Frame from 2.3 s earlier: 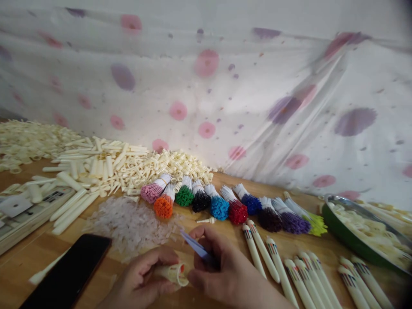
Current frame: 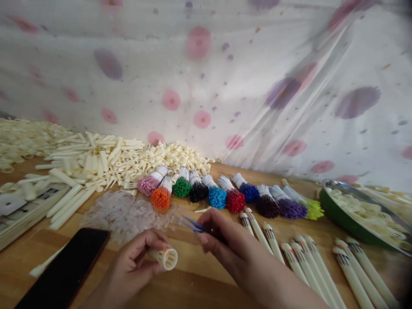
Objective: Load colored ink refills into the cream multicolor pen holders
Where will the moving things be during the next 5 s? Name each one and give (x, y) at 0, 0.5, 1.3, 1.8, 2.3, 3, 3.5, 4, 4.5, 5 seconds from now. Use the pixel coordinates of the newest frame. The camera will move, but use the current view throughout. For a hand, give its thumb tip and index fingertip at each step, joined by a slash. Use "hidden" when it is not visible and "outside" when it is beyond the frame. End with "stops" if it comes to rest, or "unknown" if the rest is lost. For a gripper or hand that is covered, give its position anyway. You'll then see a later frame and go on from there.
cream multicolor pen holder: (163, 257) (155, 251) (158, 251) stops
blue tweezers: (201, 228) (181, 268) (181, 264) (176, 259) (175, 261) (181, 258) stops
left hand: (167, 261)/(162, 254) (157, 249)/(151, 247) (158, 247)/(155, 248) (152, 249)/(160, 247) (149, 249)/(156, 247) (159, 248)/(157, 245) (160, 249)/(157, 244) stops
right hand: (199, 240)/(201, 244) (183, 266)/(189, 272) (185, 261)/(191, 273) (189, 263)/(190, 278) (187, 259)/(189, 268) (189, 260)/(191, 272) (189, 259)/(187, 271) (187, 258)/(187, 269) stops

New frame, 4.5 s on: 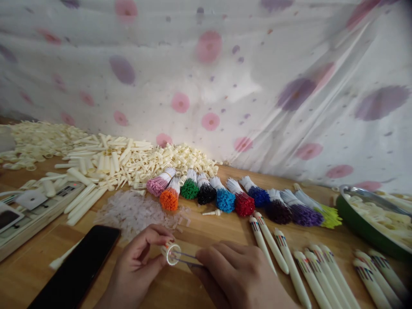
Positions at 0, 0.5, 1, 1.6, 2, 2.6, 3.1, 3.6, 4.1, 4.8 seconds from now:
cream multicolor pen holder: (170, 252) (170, 253) (171, 254) (171, 252) (163, 245) (158, 237) (158, 240) (161, 242) (161, 244) (165, 246)
blue tweezers: (193, 261) (192, 261) (189, 260) (190, 258) (209, 225) (207, 236) (210, 241) stops
left hand: (170, 251)/(167, 247) (171, 252)/(168, 247) (170, 252)/(169, 249) (165, 252)/(167, 247) (166, 246)/(161, 242) (166, 237)/(158, 237) (167, 239)/(159, 241) (171, 243)/(162, 244) (171, 245)/(162, 245) (173, 246)/(164, 248)
right hand: (200, 259)/(201, 273) (197, 260)/(200, 272) (199, 262)/(200, 278) (198, 262)/(196, 269) (208, 229)/(213, 235) (210, 218)/(213, 224) (190, 184)/(197, 182) (194, 186)/(197, 181) (199, 188)/(201, 182) (194, 188)/(196, 183)

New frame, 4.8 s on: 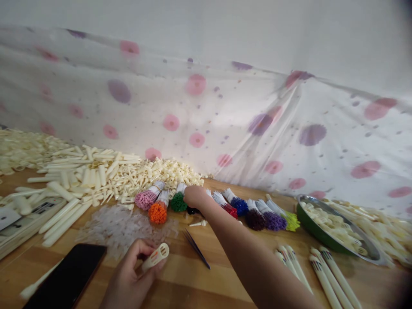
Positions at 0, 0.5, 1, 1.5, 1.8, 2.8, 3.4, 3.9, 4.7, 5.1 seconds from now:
cream multicolor pen holder: (155, 257) (167, 215) (170, 229) (173, 246) (177, 253) (180, 258) (185, 262) (178, 261) (182, 265) (183, 263)
green ink refill: hidden (185, 201) (196, 205) (214, 232) (206, 246) (200, 256) (201, 260) (195, 254) (198, 258) (189, 262)
left hand: (163, 256)/(154, 260) (175, 215)/(170, 216) unknown
right hand: (182, 200)/(184, 195) (178, 204)/(179, 200) (200, 219)/(200, 217) (236, 233)/(237, 239) (223, 244)/(226, 252) (213, 254)/(218, 267) (201, 264)/(203, 266) (212, 255)/(199, 251) (207, 256)/(201, 262) (202, 257)/(200, 269)

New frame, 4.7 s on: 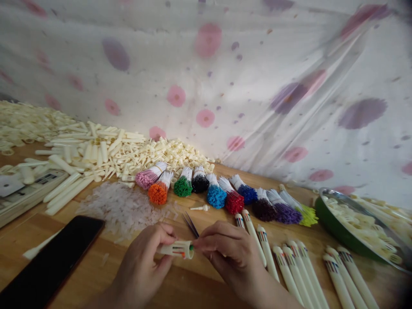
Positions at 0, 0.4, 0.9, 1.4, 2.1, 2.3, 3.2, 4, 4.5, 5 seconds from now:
cream multicolor pen holder: (176, 250) (176, 249) (180, 247) (179, 247) (177, 241) (174, 239) (167, 230) (195, 198) (194, 198) (169, 212)
green ink refill: (191, 248) (182, 250) (182, 248) (180, 249) (184, 240) hidden hidden hidden hidden hidden
black ink refill: hidden hidden hidden hidden hidden hidden hidden hidden (207, 184) (199, 242)
left hand: (164, 246)/(171, 248) (161, 245)/(172, 246) (165, 241)/(178, 245) (162, 239)/(178, 239) (177, 244)/(180, 235) (175, 241)/(182, 245) (172, 230)/(177, 226) (203, 184)/(202, 182) (201, 183)/(202, 186) (187, 218)/(180, 220)
right hand: (202, 247)/(194, 253) (197, 247)/(192, 260) (190, 251)/(191, 257) (190, 259)/(190, 256) (188, 239)/(190, 247) (199, 210)/(198, 213) unknown

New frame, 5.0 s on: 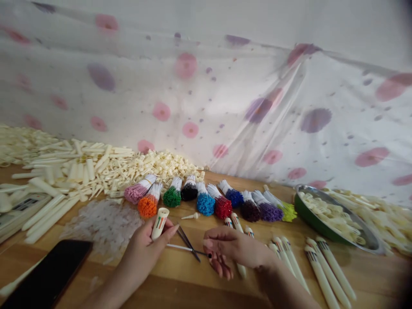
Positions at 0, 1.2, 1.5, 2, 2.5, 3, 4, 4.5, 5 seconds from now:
cream multicolor pen holder: (159, 224) (169, 244) (173, 250) (177, 255) (181, 262) (183, 262) (179, 263) (182, 266) (181, 261)
black ink refill: (188, 249) (201, 227) (200, 235) (198, 242) (199, 253) (196, 257) hidden hidden hidden
left hand: (176, 228)/(170, 231) (173, 247)/(174, 246) (175, 255)/(178, 253) (179, 259)/(179, 259) (184, 267)/(182, 268) (184, 269)/(182, 270) (183, 268)/(183, 271) (187, 271)/(184, 275) (184, 265)/(183, 266)
right hand: (203, 241)/(212, 256) (229, 217)/(223, 219) (223, 226)/(216, 228) (219, 236)/(212, 237) (218, 252)/(212, 254) (198, 258)/(196, 246) (197, 261)/(185, 260) (198, 260)/(187, 269) (197, 271)/(188, 259)

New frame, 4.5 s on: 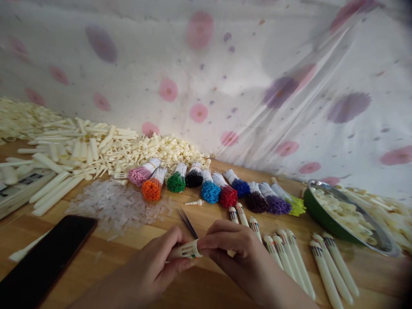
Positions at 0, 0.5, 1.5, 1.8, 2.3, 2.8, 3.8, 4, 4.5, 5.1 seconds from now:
cream multicolor pen holder: (185, 251) (184, 246) (174, 230) (175, 231) (191, 211) (187, 217) (178, 230) (182, 237) (184, 243) (185, 249)
light blue ink refill: hidden hidden hidden hidden hidden hidden (213, 222) (210, 231) (206, 240) (200, 247)
left hand: (191, 256)/(187, 259) (187, 250)/(186, 251) (179, 233)/(181, 229) (181, 235)/(182, 231) (200, 213)/(198, 218) unknown
right hand: (204, 247)/(191, 255) (202, 258)/(192, 245) (207, 187)/(210, 183) (211, 184)/(211, 184) (210, 181)/(213, 178) (215, 183)/(217, 182) (231, 217)/(237, 231) (221, 224)/(226, 237) (209, 235)/(215, 249) (211, 231)/(206, 241)

